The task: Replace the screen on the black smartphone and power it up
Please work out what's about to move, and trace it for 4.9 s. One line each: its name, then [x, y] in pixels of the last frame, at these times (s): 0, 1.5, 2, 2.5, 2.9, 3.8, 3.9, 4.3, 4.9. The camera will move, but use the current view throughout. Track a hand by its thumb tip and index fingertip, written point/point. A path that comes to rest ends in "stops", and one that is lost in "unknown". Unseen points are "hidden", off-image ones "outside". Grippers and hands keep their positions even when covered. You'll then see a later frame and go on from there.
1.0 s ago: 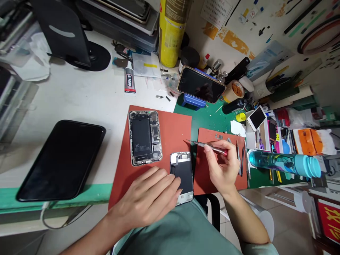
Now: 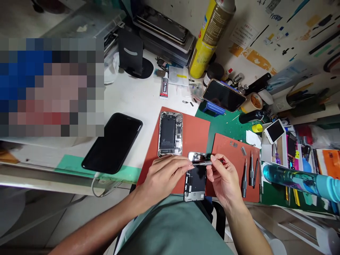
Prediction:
silver screwdriver with red cap: [205, 164] [219, 174] [223, 170] [212, 160] [211, 160] [207, 158] [209, 158] stops
left hand: [188, 166]/[193, 167] [189, 166]/[194, 167] [196, 175]/[192, 166] [195, 199]/[185, 194] [197, 201]/[186, 195] unknown
right hand: [213, 155]/[215, 162] [218, 176]/[227, 172] [223, 173]/[232, 167] [213, 162]/[214, 156] [213, 163]/[213, 155] [207, 158]/[205, 155] [207, 158]/[204, 156] [205, 158]/[203, 156] [207, 157]/[203, 159]

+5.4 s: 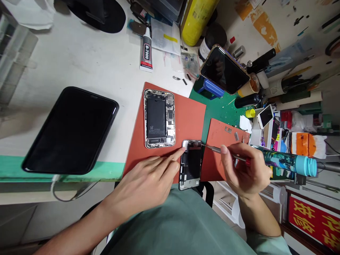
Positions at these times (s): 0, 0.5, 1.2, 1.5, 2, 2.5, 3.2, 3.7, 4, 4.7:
silver screwdriver with red cap: [225, 153] [227, 155] [224, 153] [222, 153] [223, 151] [223, 151] [223, 147] stops
left hand: [165, 170]/[174, 170] [169, 169]/[173, 174] [169, 167]/[173, 173] [167, 169]/[173, 176] [167, 168]/[174, 175] [168, 167]/[175, 174] [169, 168]/[173, 175] stops
right hand: [220, 148]/[226, 149] [226, 153]/[232, 153] [222, 150]/[228, 151] [221, 152]/[226, 151] [218, 150]/[221, 151] [220, 148]/[222, 150] [219, 144]/[224, 146] [216, 145]/[219, 145] [217, 143]/[218, 145] [216, 142]/[217, 144]

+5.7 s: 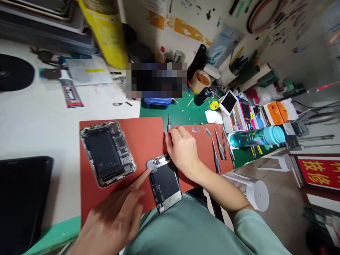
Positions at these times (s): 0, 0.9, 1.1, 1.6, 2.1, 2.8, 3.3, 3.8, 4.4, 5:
silver screwdriver with red cap: [169, 125] [170, 134] stops
dark gray screwdriver: [216, 156] [232, 171] [222, 158] [177, 135] [182, 165] [174, 171] [180, 174] stops
left hand: [138, 196]/[146, 194] [132, 200]/[145, 196] [130, 202]/[144, 193] [138, 193]/[143, 189] [143, 188]/[145, 181] [144, 187]/[148, 188] [145, 190]/[151, 189] [146, 191]/[151, 188] [146, 192]/[152, 189] [148, 193]/[153, 189]
right hand: [169, 134]/[170, 138] [228, 173]/[234, 170] [230, 155]/[230, 153] [177, 139]/[184, 132] [189, 161]/[194, 155] [181, 165]/[188, 160] [187, 171]/[194, 164] [186, 172]/[194, 165] [186, 173]/[194, 166] [188, 171]/[197, 164]

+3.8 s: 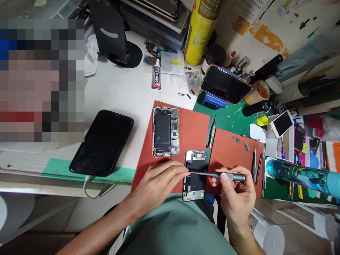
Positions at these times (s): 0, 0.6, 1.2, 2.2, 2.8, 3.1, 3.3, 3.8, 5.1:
dark gray screwdriver: [219, 175] [219, 176] [221, 175] [222, 160] [222, 159] [220, 158] [217, 158] [209, 156] [210, 158]
left hand: [182, 174]/[188, 174] [182, 175]/[188, 175] [184, 177]/[188, 175] [187, 188]/[173, 199] stops
right hand: [223, 176]/[232, 172] [223, 176]/[232, 173] [225, 176]/[235, 174] [217, 163]/[229, 155] [217, 163]/[228, 155] [216, 162]/[227, 153] [214, 161]/[222, 150] [207, 155]/[212, 153] [209, 161]/[207, 157]

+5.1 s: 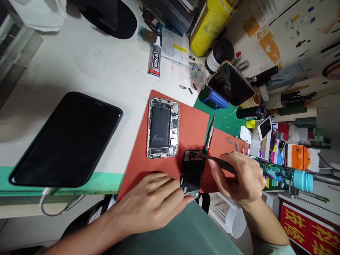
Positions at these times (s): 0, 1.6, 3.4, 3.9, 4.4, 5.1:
dark gray screwdriver: [220, 162] [223, 163] [241, 166] stops
phone screen assembly: [192, 174] [192, 174] [192, 174] [191, 177] [181, 218] [41, 233]
opened phone body with exposed battery: [163, 127] [163, 127] [163, 127] [163, 127] [163, 127] [163, 121]
right hand: [214, 164]/[216, 160] [215, 157]/[216, 161] [217, 188]/[210, 178] [199, 183]/[196, 180] [196, 220]/[199, 228] [152, 142]/[170, 127]

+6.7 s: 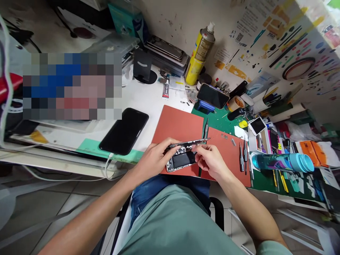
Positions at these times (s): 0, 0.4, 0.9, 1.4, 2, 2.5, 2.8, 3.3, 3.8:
right hand: [192, 146]/[196, 154] [188, 148]/[193, 152] [185, 147]/[191, 151] stops

